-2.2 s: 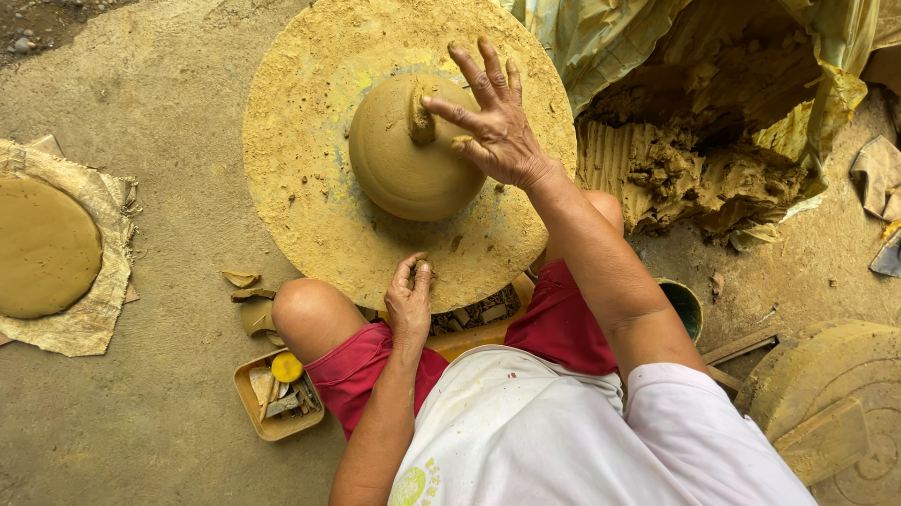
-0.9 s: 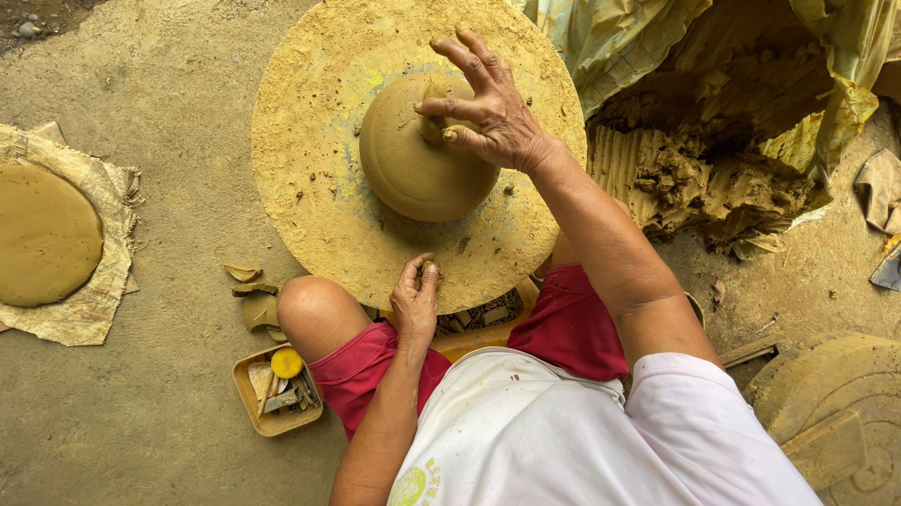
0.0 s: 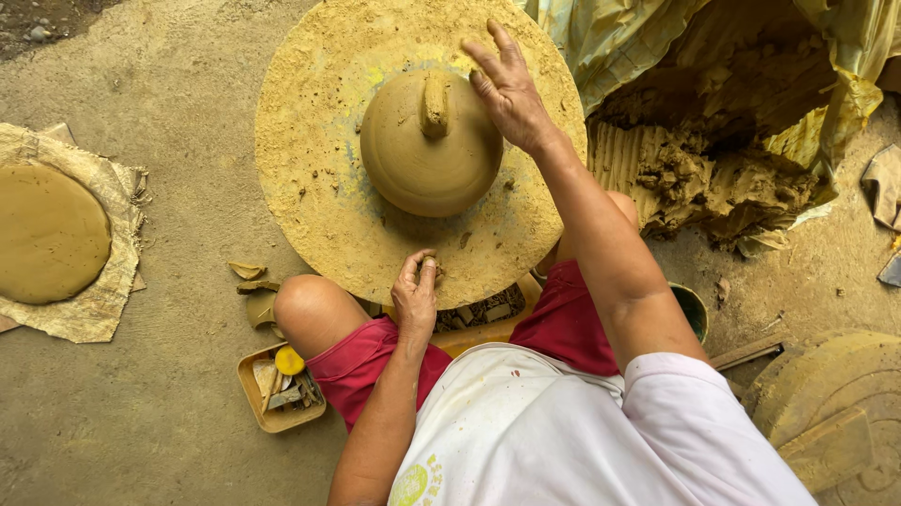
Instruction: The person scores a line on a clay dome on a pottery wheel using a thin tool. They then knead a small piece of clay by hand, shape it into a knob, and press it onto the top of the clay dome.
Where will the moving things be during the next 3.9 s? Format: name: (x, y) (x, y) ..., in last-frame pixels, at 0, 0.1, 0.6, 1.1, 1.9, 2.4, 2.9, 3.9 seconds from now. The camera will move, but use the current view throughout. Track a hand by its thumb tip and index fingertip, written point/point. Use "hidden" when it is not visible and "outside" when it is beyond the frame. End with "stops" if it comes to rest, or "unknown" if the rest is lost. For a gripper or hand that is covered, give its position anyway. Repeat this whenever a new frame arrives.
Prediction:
small lump of clay: (432, 267) (432, 268) (437, 268) (441, 267) (438, 261) (439, 270) (449, 271) (469, 272)
left hand: (431, 260)/(434, 253) (430, 259)/(434, 253) (435, 260)/(439, 253) (443, 261)/(447, 253) (448, 258)/(451, 250) (449, 266)/(451, 257) (479, 261)/(483, 250) (467, 267)/(472, 257)
right hand: (473, 77)/(459, 48) (468, 89)/(465, 52) (446, 112)/(439, 81) (473, 147)/(464, 111) (449, 154)/(453, 125) (432, 161)/(449, 123) (419, 168)/(447, 124) (421, 160)/(448, 115)

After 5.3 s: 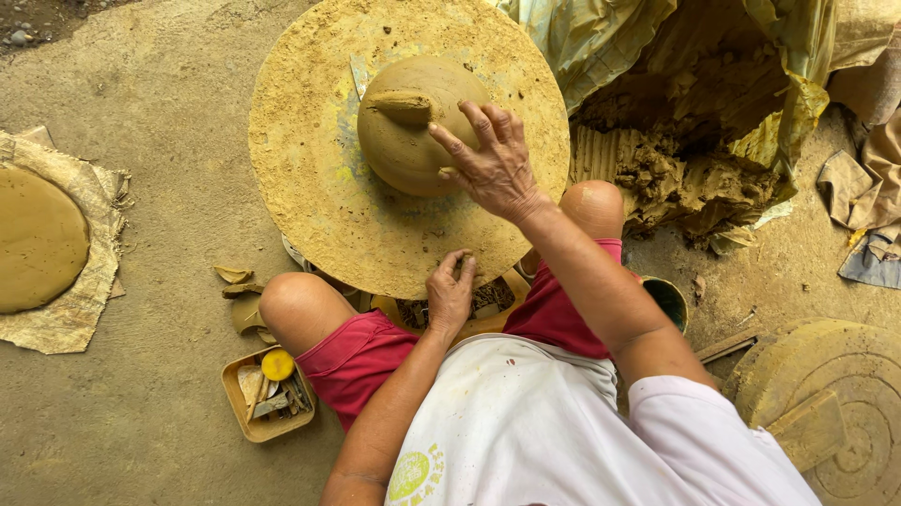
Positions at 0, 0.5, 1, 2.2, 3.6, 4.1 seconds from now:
small lump of clay: (463, 264) (425, 269) (447, 240) (524, 197) outside outside
left hand: (473, 260)/(473, 251) (423, 257)/(425, 251) (408, 268)/(410, 222) (403, 68)/(413, 65) (356, 25)/outside (355, 28)/outside
right hand: (440, 172)/(439, 128) (442, 176)/(432, 136) (451, 246)/(436, 222) (535, 197)/(521, 188) (442, 3)/outside (467, 7)/outside

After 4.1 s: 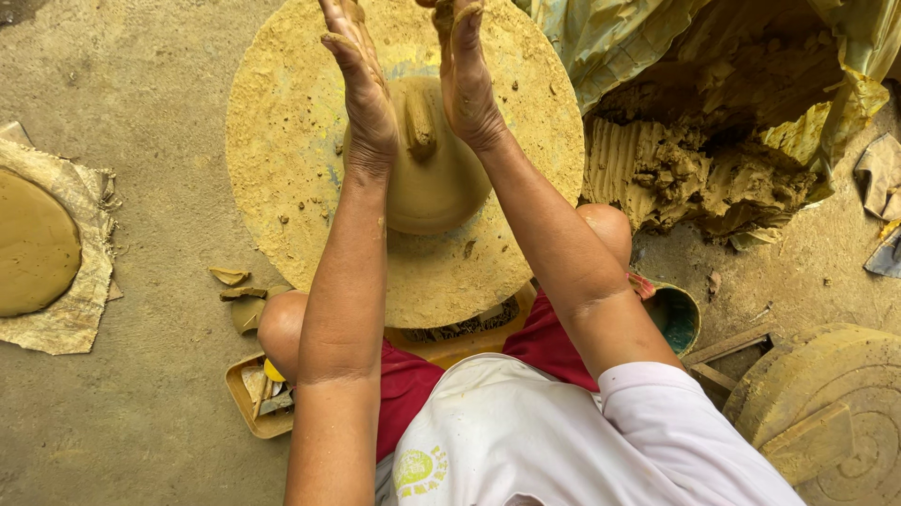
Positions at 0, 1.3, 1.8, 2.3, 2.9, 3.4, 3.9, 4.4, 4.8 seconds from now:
small lump of clay: (442, 11) (397, 0) (367, 141) (344, 253) (354, 250) stops
left hand: (336, 52)/outside (360, 22)/outside (288, 117)/(350, 67) (331, 235)/(337, 229) (343, 229)/(347, 221) stops
right hand: (470, 26)/outside (420, 15)/outside (457, 139)/(400, 58) (453, 152)/(447, 143) (413, 169)/(406, 125) (413, 164)/(411, 129) (434, 136)/(438, 83) (418, 166)/(419, 106) (420, 164)/(411, 120)

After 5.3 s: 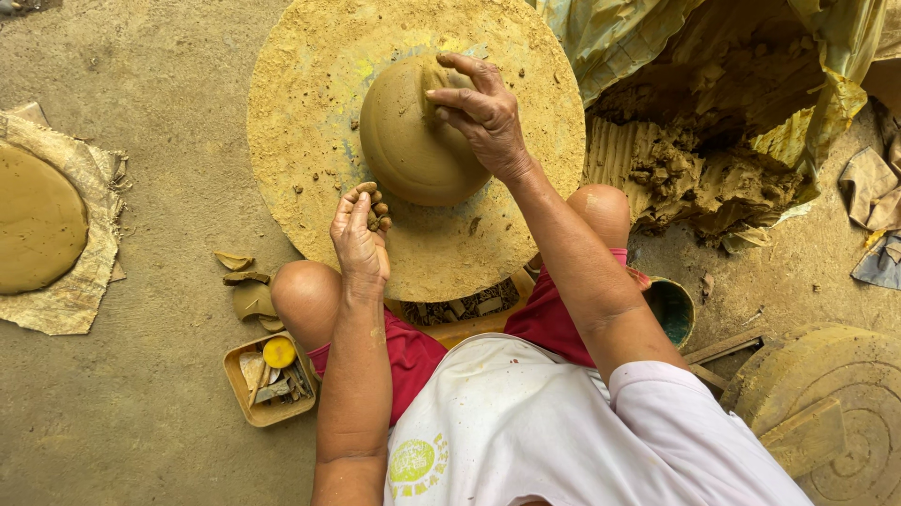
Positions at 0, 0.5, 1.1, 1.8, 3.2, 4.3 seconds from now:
right hand: (431, 116)/(426, 94) (438, 106)/(441, 26) (432, 111)/(434, 6) (446, 34)/outside (465, 60)/(429, 79) (427, 118)/(448, 54)

